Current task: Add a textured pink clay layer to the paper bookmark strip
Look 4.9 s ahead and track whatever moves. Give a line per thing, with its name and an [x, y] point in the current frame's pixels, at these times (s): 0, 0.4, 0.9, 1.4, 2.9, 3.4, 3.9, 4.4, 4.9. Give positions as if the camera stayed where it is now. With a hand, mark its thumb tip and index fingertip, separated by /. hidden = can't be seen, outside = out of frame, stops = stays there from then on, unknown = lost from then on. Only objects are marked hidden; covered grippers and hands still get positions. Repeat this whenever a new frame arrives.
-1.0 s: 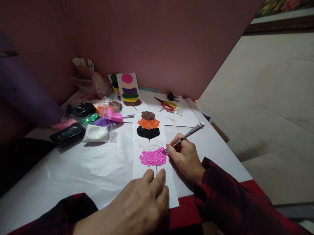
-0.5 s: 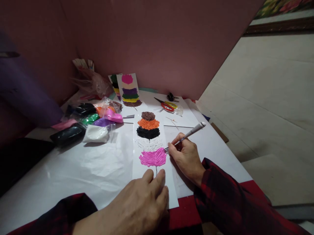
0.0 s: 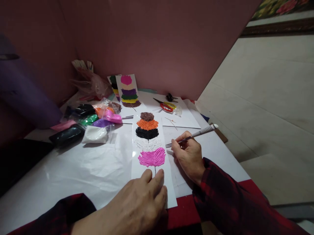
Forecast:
metal fork with striped handle: [190, 136] [184, 138] [182, 138] [187, 138] [187, 140] [186, 143] [185, 143] [196, 143] [193, 143]
left hand: [158, 200]/[165, 203] [157, 199]/[165, 203] [159, 199]/[169, 204] [157, 202]/[166, 202] [155, 200]/[166, 202] [157, 201]/[165, 202] [160, 199]/[168, 207] [161, 199]/[167, 198] [168, 210]/[169, 202]
right hand: [172, 140]/[177, 144] [168, 144]/[172, 148] [169, 144]/[172, 149] [171, 142]/[176, 146] [172, 147]/[177, 151] [168, 153]/[174, 156] [169, 152]/[174, 157] [173, 147]/[178, 152] [171, 147]/[176, 151]

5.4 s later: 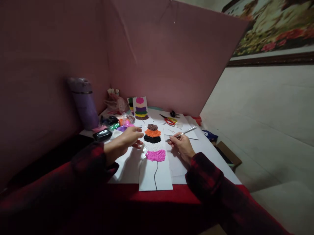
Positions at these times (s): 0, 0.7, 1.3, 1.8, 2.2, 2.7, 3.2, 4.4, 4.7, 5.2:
metal fork with striped handle: [181, 134] [175, 128] [176, 129] [186, 132] [178, 144] stops
left hand: [145, 135]/[145, 132] [145, 137]/[144, 136] [146, 136]/[143, 133] [163, 166]/[164, 168] [175, 188]/[174, 174] [180, 190]/[175, 171] stops
right hand: [169, 135]/[174, 138] [165, 130]/[169, 133] [165, 130]/[169, 133] [172, 132]/[177, 135] [165, 151]/[170, 153] [164, 152]/[168, 154] [164, 153]/[168, 154] [165, 153]/[169, 155] [165, 153]/[170, 155] [167, 152]/[171, 154]

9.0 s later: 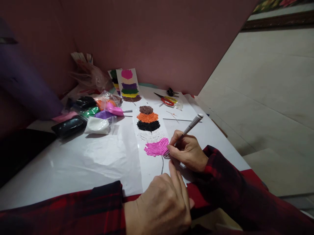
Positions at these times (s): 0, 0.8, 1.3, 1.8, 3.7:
metal fork with striped handle: [184, 134] [187, 131] [183, 134] [182, 134] [199, 122]
right hand: [167, 146]/[173, 149] [168, 141]/[175, 145] [167, 145]/[172, 148] [166, 145]/[170, 148] [182, 119]/[178, 124]

